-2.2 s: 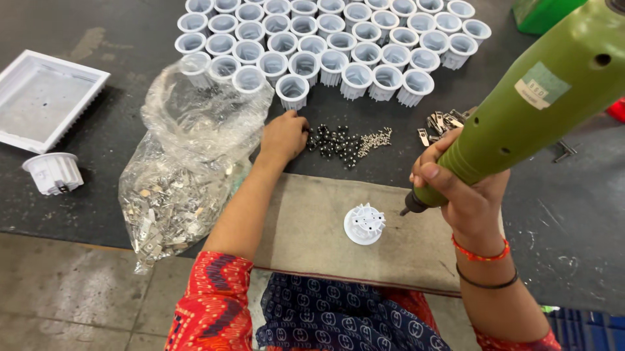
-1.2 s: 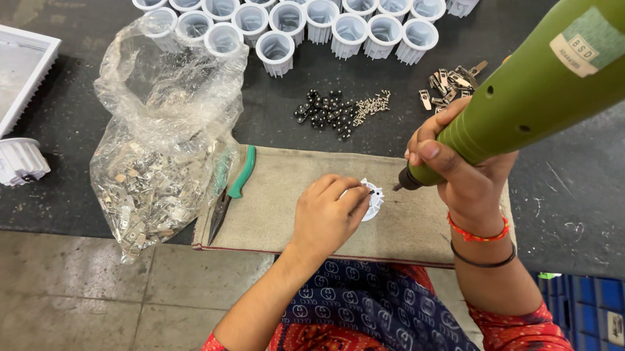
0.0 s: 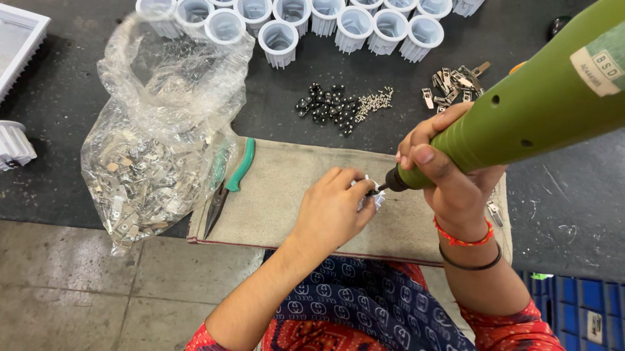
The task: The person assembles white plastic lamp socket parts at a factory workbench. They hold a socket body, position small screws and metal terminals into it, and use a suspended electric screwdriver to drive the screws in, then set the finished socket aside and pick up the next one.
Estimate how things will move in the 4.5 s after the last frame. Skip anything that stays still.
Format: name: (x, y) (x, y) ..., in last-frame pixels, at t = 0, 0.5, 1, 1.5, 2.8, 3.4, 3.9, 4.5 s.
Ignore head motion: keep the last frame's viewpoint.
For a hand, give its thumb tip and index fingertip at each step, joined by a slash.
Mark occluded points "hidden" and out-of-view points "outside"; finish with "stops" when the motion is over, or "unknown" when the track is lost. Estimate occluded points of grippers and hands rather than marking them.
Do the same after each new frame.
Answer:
green electric screwdriver: (527, 109) (540, 108) (539, 110) (537, 114) (514, 98) (509, 121) (474, 101) (565, 48)
left hand: (372, 200)/(369, 189) (368, 194)/(365, 184) (368, 201)/(364, 193) (367, 202)/(363, 195) (367, 200)/(365, 193) (383, 213)/(359, 171) (384, 214)/(364, 174) (381, 211)/(365, 175)
right hand: (421, 149)/(439, 130) (424, 149)/(442, 133) (420, 151)/(439, 133) (418, 155)/(439, 136) (411, 145)/(430, 128) (420, 147)/(442, 130) (402, 147)/(422, 129) (435, 146)/(443, 111)

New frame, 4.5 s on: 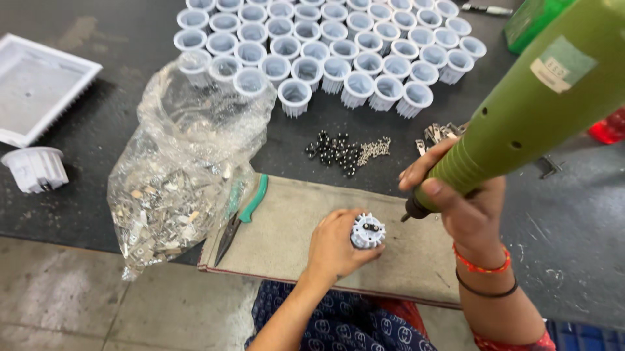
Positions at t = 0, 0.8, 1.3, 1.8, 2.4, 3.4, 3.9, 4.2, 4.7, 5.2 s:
green electric screwdriver: (522, 109) (401, 76) (401, 76) (401, 76) (401, 76) (462, 103) (492, 176) (496, 178) (492, 179) (504, 154)
small black terminal piece: (371, 227) (368, 226) (377, 229) (384, 227) (385, 225) (383, 227) (379, 228) (378, 228) (380, 229) (377, 223)
left hand: (381, 248)/(364, 213) (373, 251)/(362, 213) (379, 250)/(367, 215) (390, 248)/(375, 208) (393, 247)/(376, 205) (388, 250)/(370, 209) (387, 248)/(368, 210) (387, 246)/(369, 210) (387, 248)/(370, 211) (375, 251)/(364, 205)
right hand: (430, 185)/(435, 155) (366, 236)/(372, 223) (381, 240)/(379, 224) (392, 236)/(386, 222) (393, 236)/(385, 219) (442, 98)/(456, 84) (452, 176)/(459, 172) (453, 180)/(460, 175) (434, 178)/(451, 174) (457, 161)/(470, 154)

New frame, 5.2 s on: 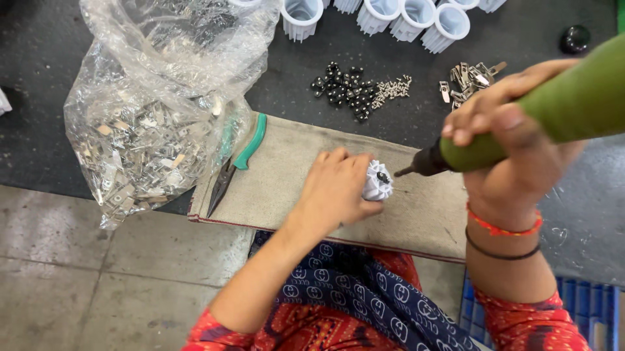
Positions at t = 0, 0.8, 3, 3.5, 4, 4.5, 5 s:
green electric screwdriver: (557, 109) (554, 146) (456, 48) stops
white plastic socket body: (377, 181) (377, 185) (352, 172) (352, 172) (360, 176) (365, 175) (368, 175)
right hand: (504, 116)/(519, 108) (471, 146)/(490, 136) (486, 96)/(487, 94) (427, 153)/(428, 144) (367, 188)/(372, 178) (377, 195)/(373, 180) (394, 93)/(402, 88)

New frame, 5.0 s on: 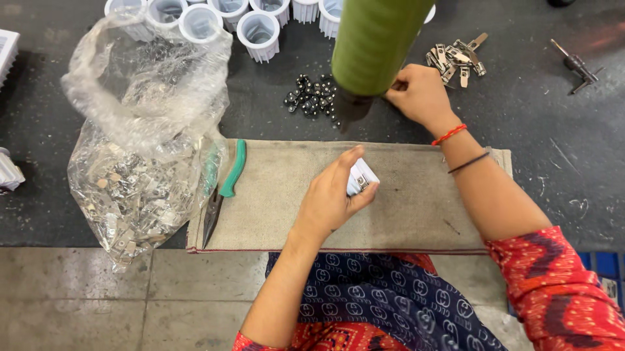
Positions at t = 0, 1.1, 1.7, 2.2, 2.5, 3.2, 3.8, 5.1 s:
white plastic socket body: (360, 177) (362, 177) (364, 179) (373, 168) (371, 168) (367, 168) (368, 171) (362, 174)
metal spring clip: (359, 181) (364, 181) hidden hidden hidden hidden (374, 167) (363, 171)
left hand: (375, 185)/(359, 148) (379, 185)/(362, 148) (380, 190)/(365, 147) (390, 182)/(373, 142) (391, 180)/(371, 143) (384, 176)/(366, 141) (384, 177)/(366, 141) (380, 182)/(360, 145)
right hand: (380, 87)/(387, 80) (388, 173)/(385, 165) (383, 187)/(381, 181) (389, 176)/(381, 169) (392, 174)/(386, 166) (380, 170)/(372, 163) (376, 161)/(376, 155) (374, 163)/(371, 158)

